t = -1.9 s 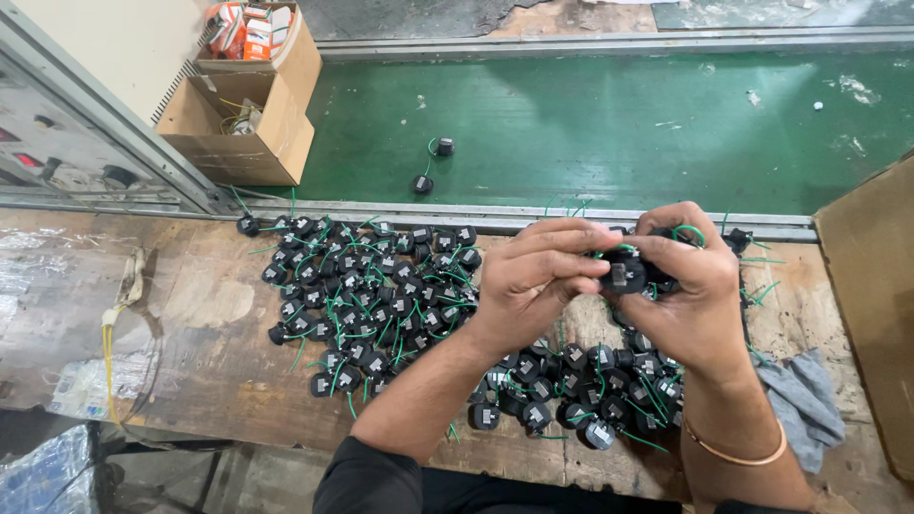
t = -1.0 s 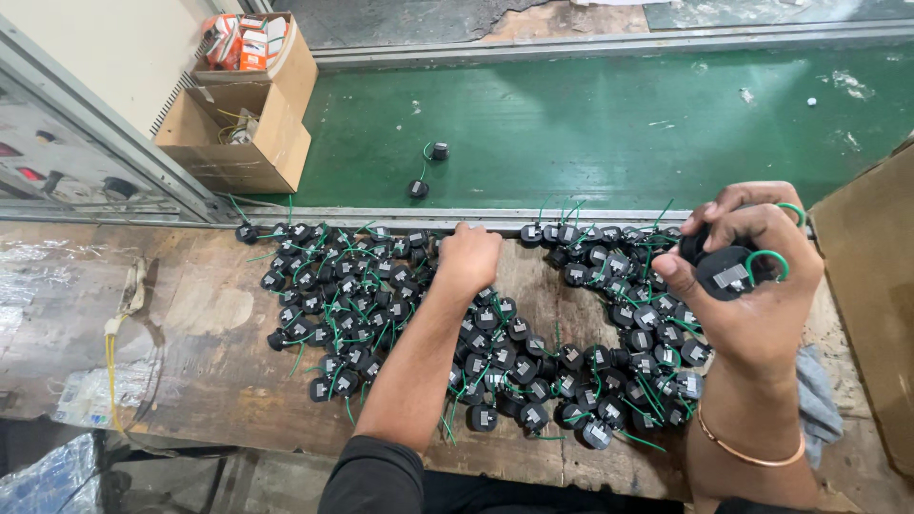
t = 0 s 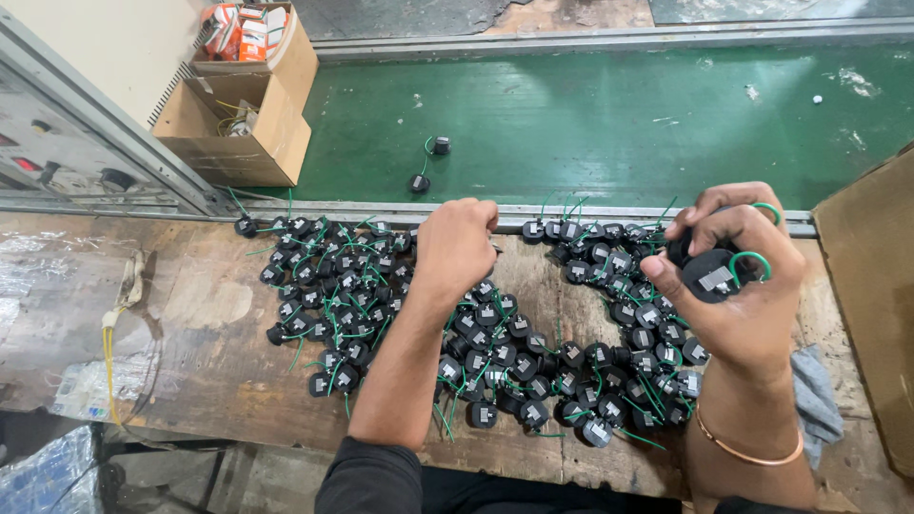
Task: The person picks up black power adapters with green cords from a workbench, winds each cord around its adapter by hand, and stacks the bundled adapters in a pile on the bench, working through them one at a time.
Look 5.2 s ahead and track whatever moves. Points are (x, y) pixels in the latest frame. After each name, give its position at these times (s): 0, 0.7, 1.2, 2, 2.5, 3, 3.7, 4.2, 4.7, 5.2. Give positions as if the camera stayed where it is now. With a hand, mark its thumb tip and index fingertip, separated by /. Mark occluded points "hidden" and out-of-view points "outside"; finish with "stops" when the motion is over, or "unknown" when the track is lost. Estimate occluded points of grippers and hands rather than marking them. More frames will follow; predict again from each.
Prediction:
black adapter with green cord: (711, 276) (570, 322) (616, 295) (903, 189) hidden hidden hidden hidden hidden hidden
bunch of black adapters with looped green cords: (687, 246) (567, 290) (613, 262) outside hidden hidden hidden hidden hidden hidden
black adapter with green cord: (486, 254) (518, 280) (582, 272) (885, 195) hidden hidden hidden hidden hidden hidden
black adapter with green cord: hidden hidden hidden (600, 355) (600, 355) (597, 356) (585, 280) (597, 266) (610, 260) (711, 245)
left hand: (485, 231)/(489, 226) (556, 262)/(546, 252) (579, 284)/(563, 265) (579, 282)/(572, 249) (572, 335)/(591, 295) (557, 354)/(589, 348) (563, 275)/(570, 267) (563, 262)/(580, 248) (589, 278)/(558, 257) (570, 376)/(588, 361)
right hand: (635, 261)/(688, 257) (532, 334)/(532, 284) (557, 312)/(569, 274) (877, 193)/(892, 172) unknown

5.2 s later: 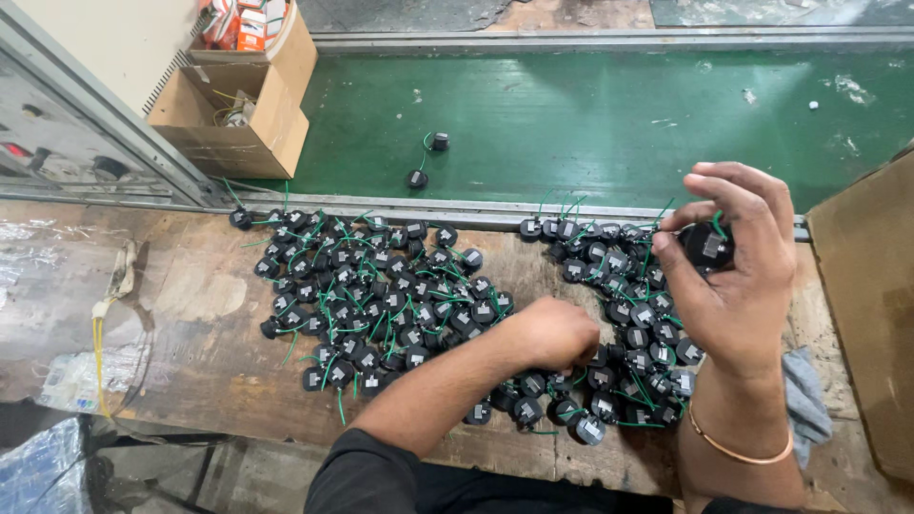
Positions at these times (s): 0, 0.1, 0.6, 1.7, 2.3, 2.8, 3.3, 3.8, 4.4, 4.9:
black adapter with green cord: (708, 246) (708, 244) (700, 246) hidden (613, 286) (632, 285) (747, 302) hidden hidden hidden
black adapter with green cord: (589, 341) (588, 338) (585, 330) (632, 264) (559, 285) (582, 277) (695, 302) hidden hidden hidden
pile of black adapters with green cords: (478, 323) (478, 323) (478, 323) (478, 323) (478, 323) (478, 323) (478, 323) (478, 323) (492, 318) (519, 311)
left hand: (564, 375)/(582, 360) (567, 390)/(597, 358) (577, 324)/(585, 322) (579, 285)/(592, 256) (543, 245)/(559, 224) (575, 277)/(562, 262) (612, 324)/(602, 299) (557, 363)/(554, 332) (444, 349)/(387, 293) (527, 314)/(501, 252)
right hand: (661, 232)/(693, 187) (664, 229)/(684, 192) (647, 238)/(668, 198) (599, 261)/(620, 242) (567, 314)/(570, 262) (582, 304)/(586, 252) (704, 324)/(725, 249) outside (526, 464)/(501, 429) (511, 413)/(502, 374)

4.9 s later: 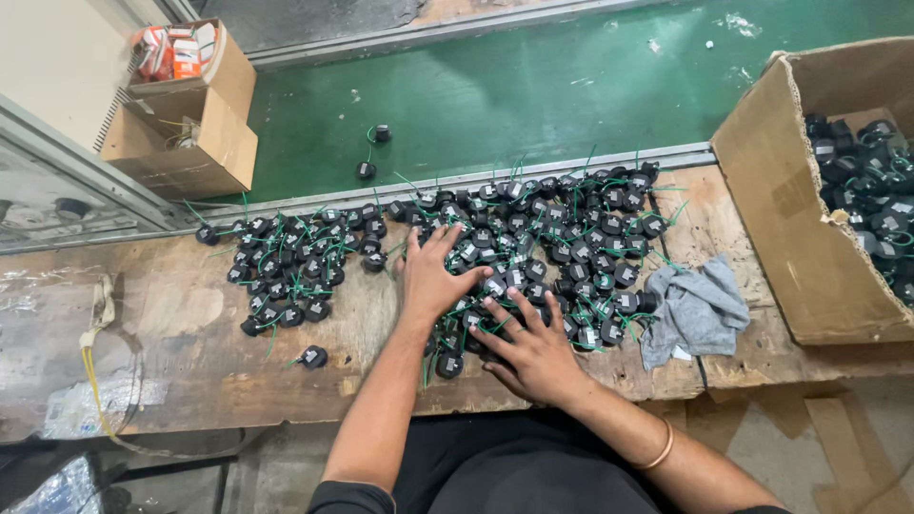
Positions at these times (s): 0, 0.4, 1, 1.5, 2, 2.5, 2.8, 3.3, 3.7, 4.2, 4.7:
pile of black adapters with green cords: (478, 271) (475, 269) (483, 269) (487, 268) (504, 267) (504, 267) (504, 267) (503, 266) (512, 270) (505, 265) (493, 250)
black adapter with green cord: (366, 170) (366, 170) (366, 170) (366, 170) (368, 168) (351, 215) hidden hidden hidden hidden hidden
left hand: (490, 276)/(457, 224) (464, 268)/(444, 230) (304, 255)/(279, 249) (409, 259)/(389, 245) (382, 158)/(368, 123) (375, 209)/(377, 191) (252, 192)/(228, 172) (313, 236)/(286, 206) (374, 294)/(329, 273) (348, 298)/(336, 287) (340, 298)/(320, 285)
right hand: (490, 366)/(474, 333) (494, 365)/(481, 332) (500, 370)/(491, 336) (462, 393)/(447, 381) (463, 394)/(451, 381) (462, 393)/(450, 380) (464, 391)/(456, 379) (465, 392)/(455, 378) (462, 390)/(453, 376) (466, 388)/(456, 377) (595, 353)/(583, 330)

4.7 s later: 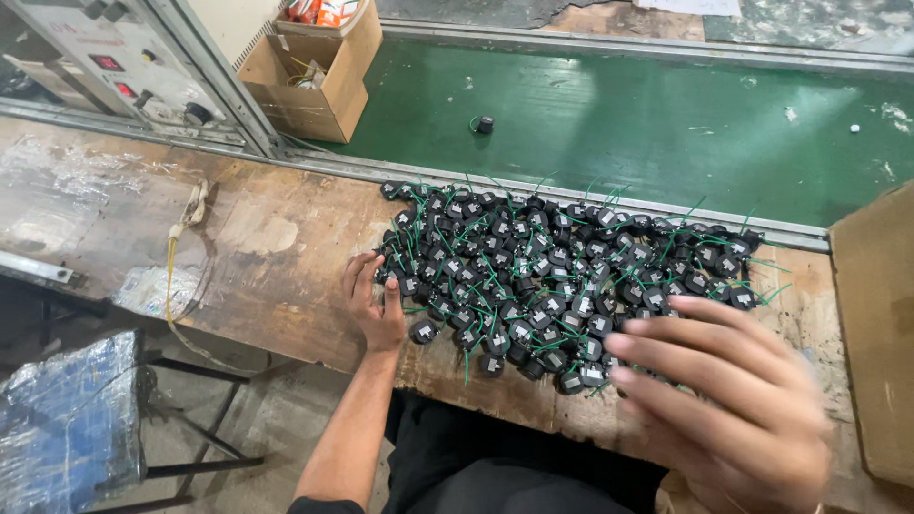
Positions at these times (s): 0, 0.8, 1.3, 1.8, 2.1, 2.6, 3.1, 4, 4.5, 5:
black adapter with green cord: hidden hidden hidden hidden hidden hidden (583, 223) (594, 258) (601, 284) (663, 237)
left hand: (398, 271)/(383, 252) (503, 265)/(509, 241) (511, 269)/(515, 244) (506, 233)/(511, 227) (512, 236)/(515, 225) (524, 223)/(524, 222) (571, 213)/(592, 201) (612, 266)/(627, 253) (608, 269)/(589, 249) (526, 263)/(532, 253)
right hand: (651, 410)/(648, 382) (716, 374)/(695, 352) (702, 354)/(686, 334) (711, 346)/(696, 309) (681, 309)/(675, 272) (669, 297)/(665, 259) (650, 294)/(648, 253) (636, 298)/(635, 267) (596, 309)/(610, 277) (645, 262)/(658, 188)

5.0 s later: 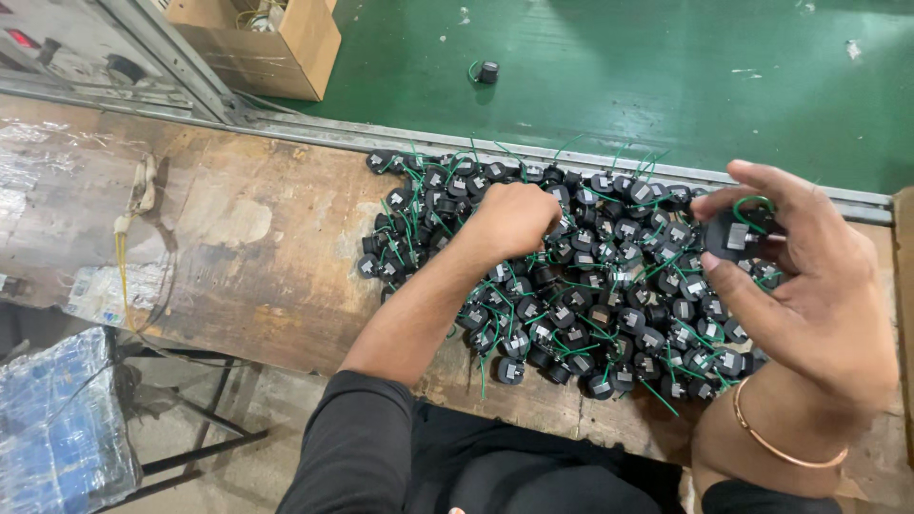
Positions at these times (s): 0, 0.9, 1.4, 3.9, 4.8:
black adapter with green cord: (734, 236) (744, 258) (640, 285) hidden hidden
black adapter with green cord: hidden (533, 225) (600, 284) hidden hidden
black adapter with green cord: hidden hidden hidden (553, 250) (592, 296)
left hand: (537, 236)/(544, 224) (540, 206)/(542, 206) (621, 250)/(628, 234) (559, 239)/(555, 232) (599, 252)/(610, 244)
right hand: (707, 264)/(732, 173) (695, 270)/(688, 216) (593, 316)/(586, 244) outside (595, 330)/(593, 270)

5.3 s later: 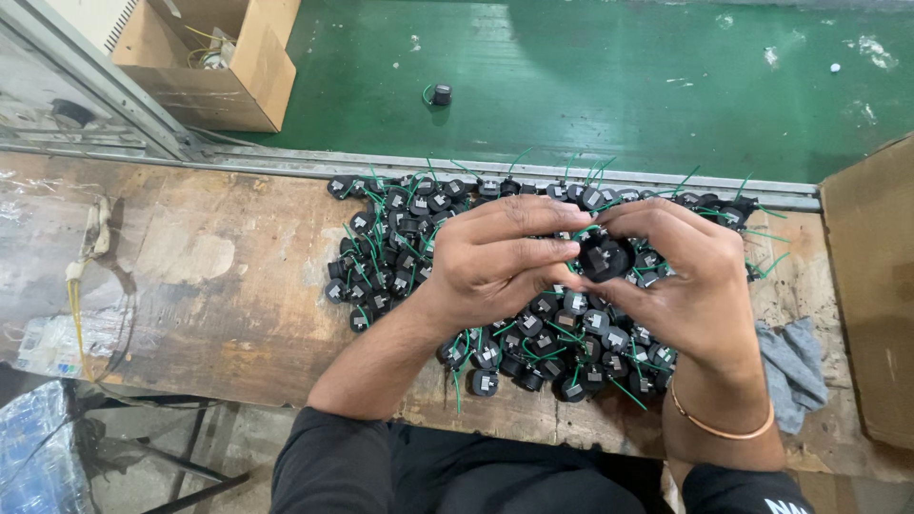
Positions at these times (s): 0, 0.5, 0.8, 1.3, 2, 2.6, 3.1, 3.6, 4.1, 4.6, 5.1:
black adapter with green cord: (604, 258) (586, 291) (624, 283) (735, 254) (706, 249) (609, 298) (634, 268) (641, 269) (676, 276) (693, 269) hidden
black adapter with green cord: hidden hidden hidden hidden (535, 258) (572, 299) (596, 268) (602, 269) (647, 286) (669, 280) (641, 232)
left hand: (578, 279)/(574, 246) (592, 280)/(545, 262) (572, 285)/(541, 254) (497, 260)/(497, 248) (526, 251)/(542, 246) (574, 262)/(580, 251) (575, 277)/(572, 255) (561, 256)/(563, 216) (507, 278)/(517, 248) (525, 253)/(521, 246) (544, 263)/(564, 256)
right hand: (586, 281)/(612, 232) (561, 298)/(598, 265) (584, 287)/(635, 258) (661, 247)/(727, 188) (643, 263)/(649, 196) (569, 331)/(559, 276) (592, 299)/(591, 250) (590, 298)/(585, 249) (620, 322)/(613, 262) (638, 316)/(635, 251) (612, 258)/(610, 181)

